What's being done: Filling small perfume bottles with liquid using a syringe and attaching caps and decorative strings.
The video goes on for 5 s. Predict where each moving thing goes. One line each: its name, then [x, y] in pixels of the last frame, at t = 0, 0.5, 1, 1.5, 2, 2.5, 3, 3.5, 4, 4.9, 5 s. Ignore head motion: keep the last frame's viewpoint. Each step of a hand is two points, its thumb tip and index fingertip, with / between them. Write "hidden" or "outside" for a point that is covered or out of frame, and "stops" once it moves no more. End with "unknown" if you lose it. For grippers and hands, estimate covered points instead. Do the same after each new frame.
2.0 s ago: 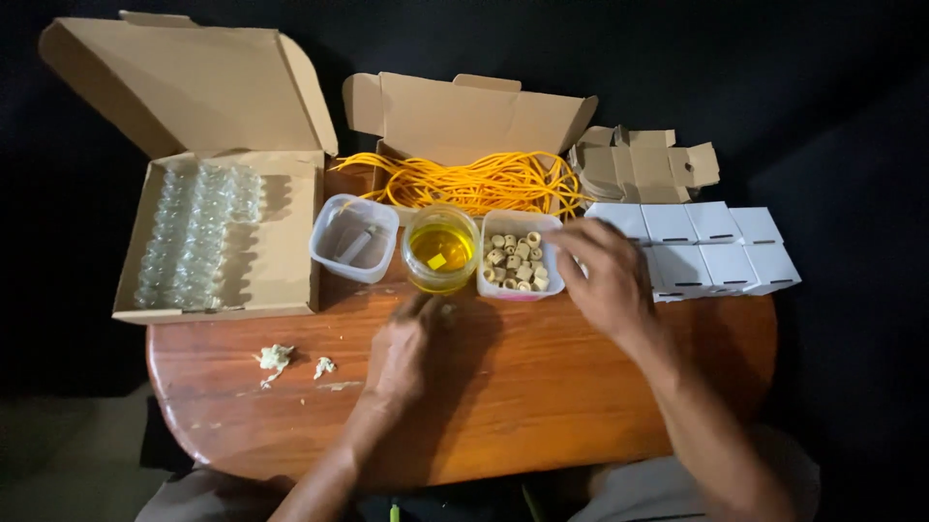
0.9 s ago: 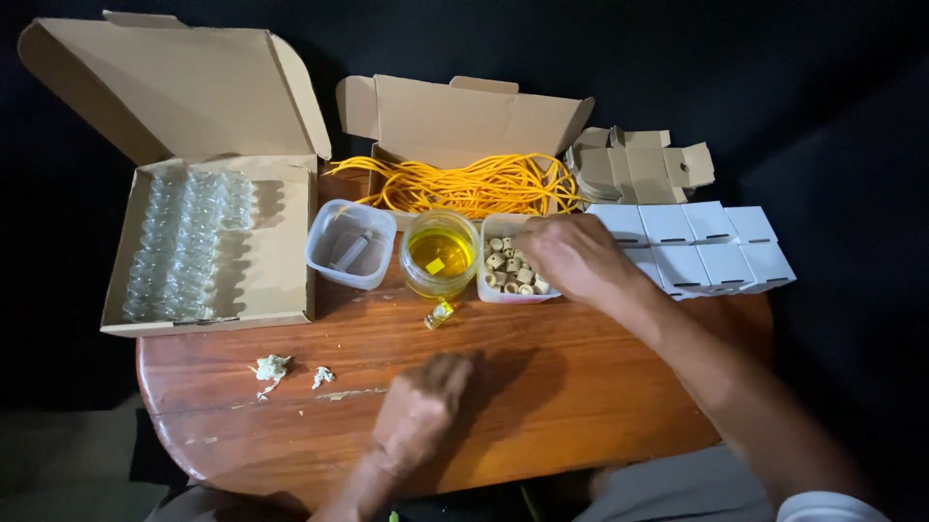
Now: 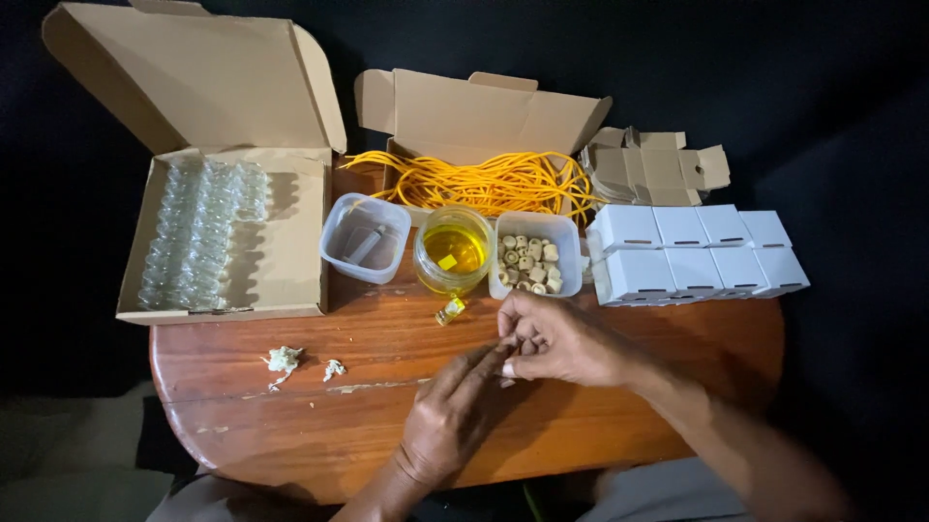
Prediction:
wooden bottle cap: [509, 344] hidden hidden hidden hidden hidden hidden [516, 400] [496, 381] [506, 386] [506, 384]
orange string: hidden hidden [421, 191] [603, 274] [611, 344] [601, 397] [621, 426] [602, 429] [542, 404] [637, 424] [640, 424]
left hand: [504, 392]/[502, 347] [508, 399]/[519, 370] [507, 396]/[518, 367] [495, 383]/[499, 381] [490, 380]/[491, 375] [501, 392]/[499, 390] [542, 434]/[535, 408] [531, 419]/[529, 399] [486, 371]/[499, 367] [511, 395]/[501, 370] [509, 396]/[498, 371]
right hand: [510, 372]/[506, 340] [436, 188]/[422, 180] [420, 190]/[417, 188] [629, 302]/[605, 277] [564, 390]/[566, 392] [601, 329]/[607, 327] [616, 377]/[623, 379] [568, 338]/[569, 327] [546, 378]/[537, 368] [537, 397]/[535, 403] [538, 396]/[535, 401]

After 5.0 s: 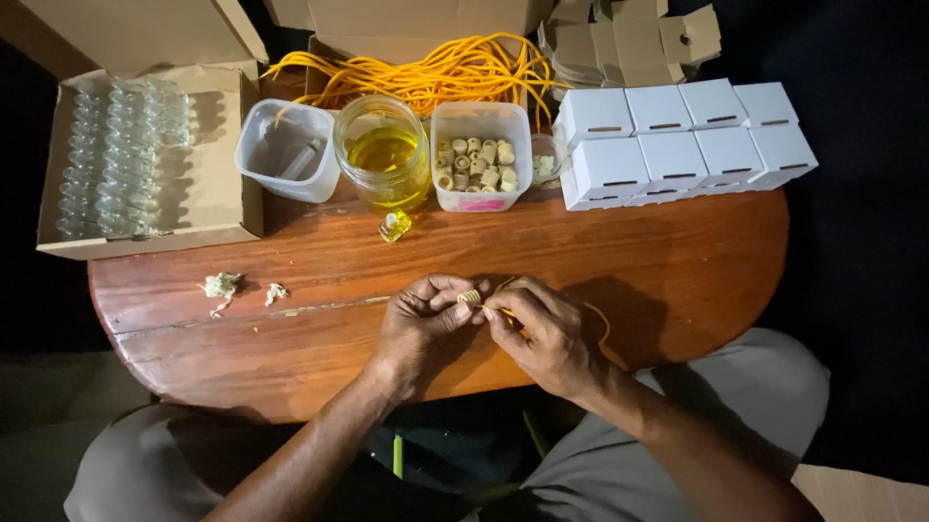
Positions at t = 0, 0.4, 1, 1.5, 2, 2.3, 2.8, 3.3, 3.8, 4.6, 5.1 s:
orange string: [601, 322] [602, 322] [604, 322] [503, 301] [506, 283] [505, 284] [506, 285] [507, 285] [604, 326] [545, 299] [509, 283]
left hand: [471, 308]/[462, 285] [473, 304]/[463, 286] [484, 318]/[470, 292] [485, 321]/[472, 294] [484, 321]/[473, 294] stops

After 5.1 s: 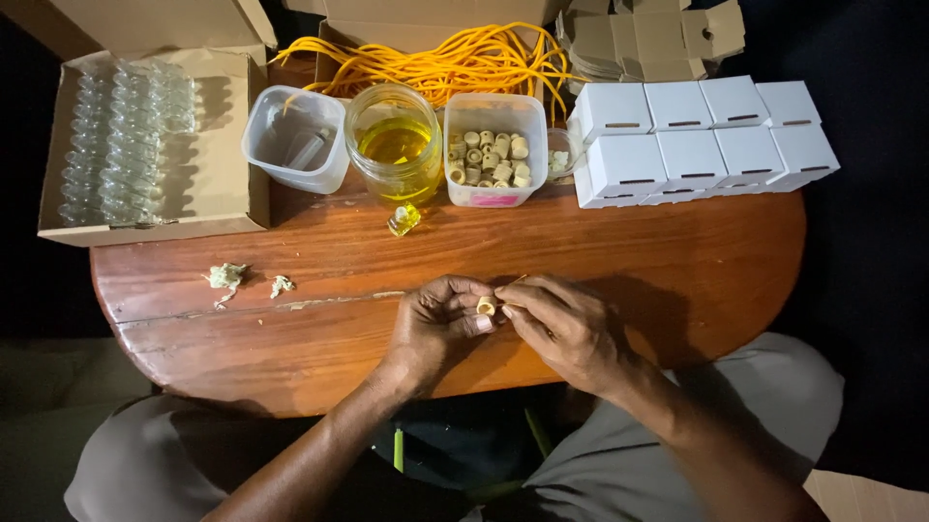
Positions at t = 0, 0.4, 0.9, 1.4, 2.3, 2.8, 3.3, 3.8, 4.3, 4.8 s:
wooden bottle cap: [486, 306] [489, 307] [487, 307] [483, 306] [488, 309] [487, 305] [485, 309] [508, 285] [495, 297] [468, 310]
orange string: [520, 280] [531, 315] [518, 281] [612, 329] [509, 285] [515, 283] [603, 331] [453, 287] [516, 305] [486, 303]
left hand: [495, 322]/[487, 292] [497, 322]/[489, 293] [495, 323]/[486, 293] [503, 323]/[497, 303] [503, 328]/[497, 313] [479, 308]/[486, 300] [475, 311]/[477, 305] [314, 262]/[319, 264] [456, 307]/[454, 285] [486, 312]/[486, 305]
right hand: [514, 302]/[496, 297] [507, 307]/[497, 295] [509, 305]/[503, 303] [497, 309]/[484, 300] [501, 315]/[496, 306] [495, 309]/[492, 302] [486, 315]/[487, 309] [512, 294]/[514, 280] [499, 305]/[491, 282] [501, 294]/[488, 291]

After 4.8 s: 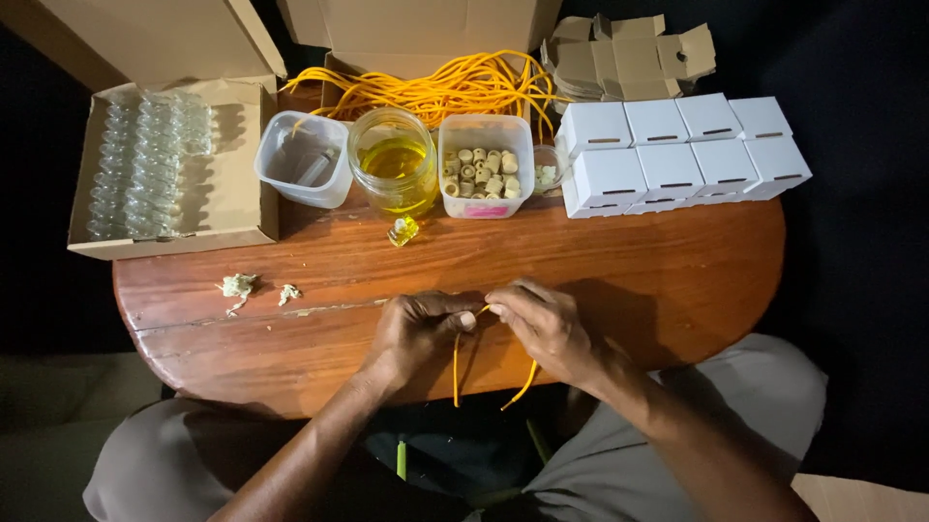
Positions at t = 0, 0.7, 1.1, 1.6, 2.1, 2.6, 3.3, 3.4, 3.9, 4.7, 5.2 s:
small glass bottle of yellow perfume: [404, 232] [404, 232] [404, 232] [405, 235] [479, 301] [473, 303] [473, 303] [475, 306] [472, 319] [397, 247] [387, 241]
wooden bottle cap: [466, 318] [453, 312] [460, 312] [505, 280] [503, 293] [484, 300] [488, 296] [492, 300] [490, 315] [497, 287] [474, 290]
orange string: [483, 310] [480, 307] [479, 313] [503, 301] [515, 319] [507, 323] [507, 329] [514, 331] [515, 346] [518, 333] [504, 339]
left hand: [483, 319]/[483, 312] [469, 307]/[468, 293] [464, 304]/[449, 278] [422, 246]/[390, 234] [489, 314]/[484, 294] [483, 308]/[482, 296] [487, 311]/[483, 292] [486, 314]/[483, 296] [479, 327]/[482, 310] [400, 261]/[384, 237] [471, 307]/[472, 279]
right hand: [498, 302]/[485, 299] [495, 317]/[481, 303] [459, 325]/[457, 297] [505, 292]/[504, 267] [509, 294]/[495, 282] [493, 304]/[479, 293] [487, 317]/[484, 279] [494, 315]/[487, 295] [482, 331]/[485, 297] [499, 307]/[491, 278] [483, 315]/[475, 295]

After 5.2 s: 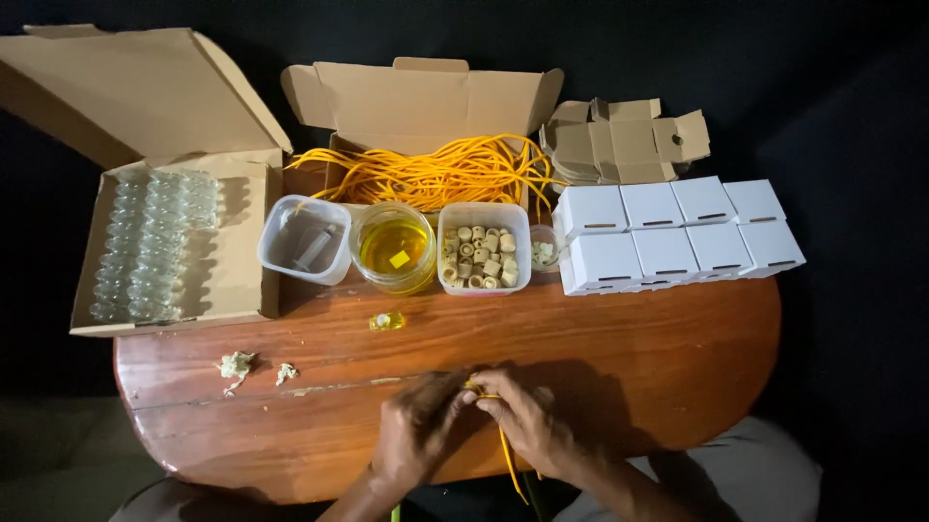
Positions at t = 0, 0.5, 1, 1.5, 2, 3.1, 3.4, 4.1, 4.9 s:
wooden bottle cap: [473, 387] [419, 395] [370, 401] stops
orange string: [502, 432] [468, 403] [392, 380] [479, 369] [479, 371] [466, 376] stops
left hand: [470, 399]/[472, 370] [395, 418]/[398, 408] [477, 411]/[479, 368] [460, 382]/[462, 373] [460, 382]/[457, 375] [449, 398]/[447, 382] [481, 404]/[475, 370] [467, 389]/[476, 367] [465, 392]/[475, 371]
right hand: [482, 403]/[474, 380] [544, 385]/[531, 392] [483, 398]/[488, 400] [492, 375]/[479, 363] [493, 377]/[489, 359] [497, 376]/[487, 366] [495, 380]/[488, 370] [499, 273]/[485, 259] [461, 244]/[467, 242]

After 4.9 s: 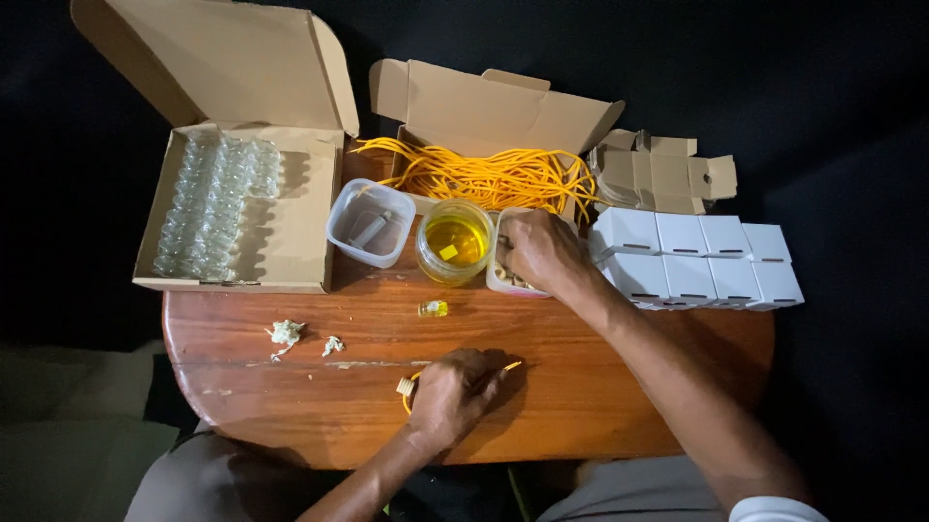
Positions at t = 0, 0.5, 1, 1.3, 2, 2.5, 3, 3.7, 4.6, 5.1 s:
wooden bottle cap: [405, 386] [405, 386] [405, 386] [405, 386] [405, 386] [405, 386] [405, 386] hidden outside outside
orange string: [508, 367] [504, 357] [504, 358] [501, 356] [502, 352] [503, 356] [413, 388] [526, 400] outside outside
small wooden bead: hidden hidden hidden hidden [524, 336] [513, 349] [504, 355] [536, 401] hidden hidden
left hand: [500, 381]/[509, 363] [497, 372]/[495, 362] [493, 372]/[494, 363] [491, 372]/[492, 363] [491, 367]/[490, 366] [496, 368]/[499, 363] [500, 363]/[496, 359] [534, 410]/[529, 402] outside outside
right hand: [503, 243]/[509, 243] [510, 243]/[519, 249] [511, 246]/[520, 250] [509, 251]/[518, 254] [534, 345]/[521, 331] [521, 353]/[513, 343] [508, 358]/[499, 353] [542, 387]/[541, 398] outside outside

